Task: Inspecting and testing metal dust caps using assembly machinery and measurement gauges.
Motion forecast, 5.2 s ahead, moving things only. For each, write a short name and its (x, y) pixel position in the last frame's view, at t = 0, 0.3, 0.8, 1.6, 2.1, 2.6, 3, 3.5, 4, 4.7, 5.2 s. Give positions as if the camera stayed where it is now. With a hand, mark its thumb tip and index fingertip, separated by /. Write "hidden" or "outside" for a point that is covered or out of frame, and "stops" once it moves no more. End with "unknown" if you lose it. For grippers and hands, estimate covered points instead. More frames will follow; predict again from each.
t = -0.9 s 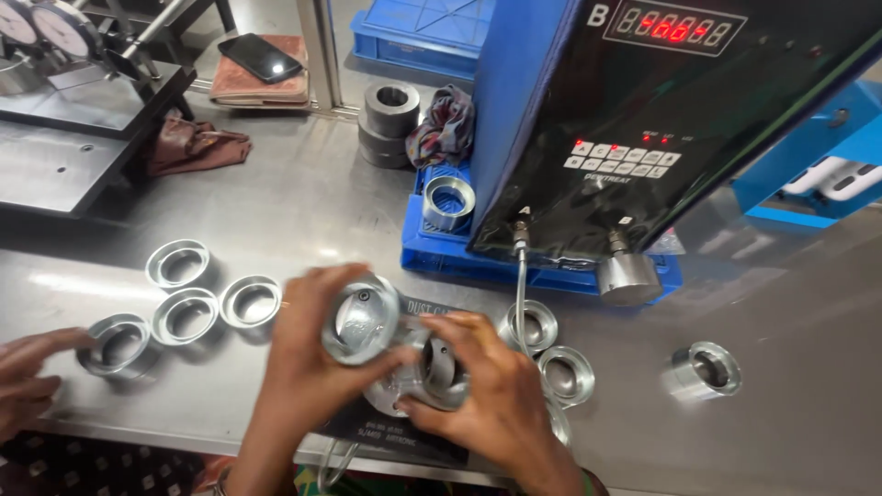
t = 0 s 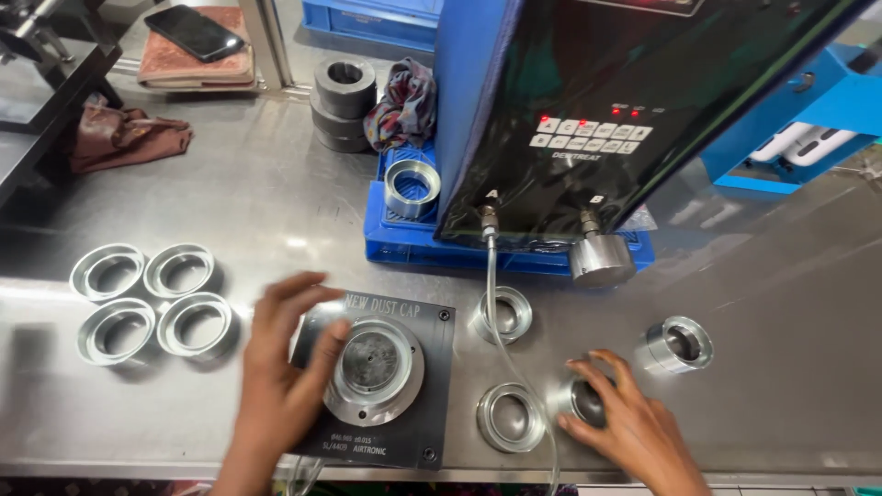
shiny metal dust cap: (372, 360) (380, 356) (382, 356) (305, 326) (238, 357) (180, 331) stops
shiny metal dust cap: (588, 401) (617, 294) (619, 280) (413, 365) (364, 359) (371, 359) (373, 356) (369, 359) (376, 359) (237, 315) (180, 289)
shiny metal dust cap: (503, 314) (503, 314) (503, 314) (503, 314) (503, 314) (561, 365) (611, 302) (603, 277) (614, 274) (428, 374) (364, 360)
left hand: (337, 320)/(326, 290) (353, 328)/(384, 306) (361, 332)/(385, 309) (371, 340)/(311, 278) (282, 365)/(237, 326) (264, 320)/(241, 286) (364, 326)/(350, 294) (367, 331)/(349, 300) (411, 391)/(370, 309) (282, 319)/(233, 281) (218, 317)/(183, 288)
right hand: (566, 421)/(583, 361) (584, 312)/(631, 288) (614, 271)/(618, 253) (398, 409)/(414, 314) (358, 405)/(372, 318) (553, 394)/(562, 341) (585, 314)/(628, 292) (624, 276)/(608, 262) (585, 287)/(642, 256) (410, 410)/(431, 323) (476, 351)/(476, 317)

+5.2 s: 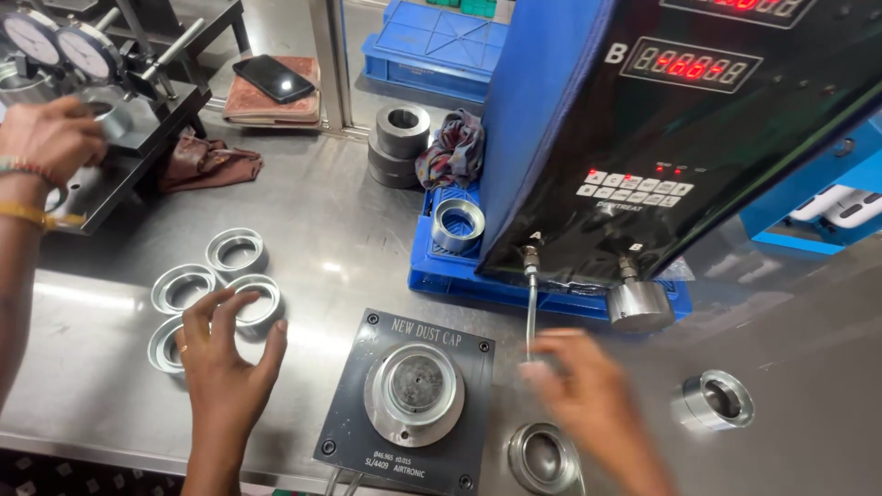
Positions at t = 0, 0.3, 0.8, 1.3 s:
shiny metal dust cap: (543, 457) (541, 459) (599, 391) (654, 332)
left hand: (284, 329)/(258, 299) (404, 354)/(391, 322) (433, 361)/(423, 334) (432, 367)/(422, 341)
right hand: (521, 386)/(522, 353) (595, 474)/(561, 442) (583, 402)/(610, 365) (643, 329)/(683, 324)

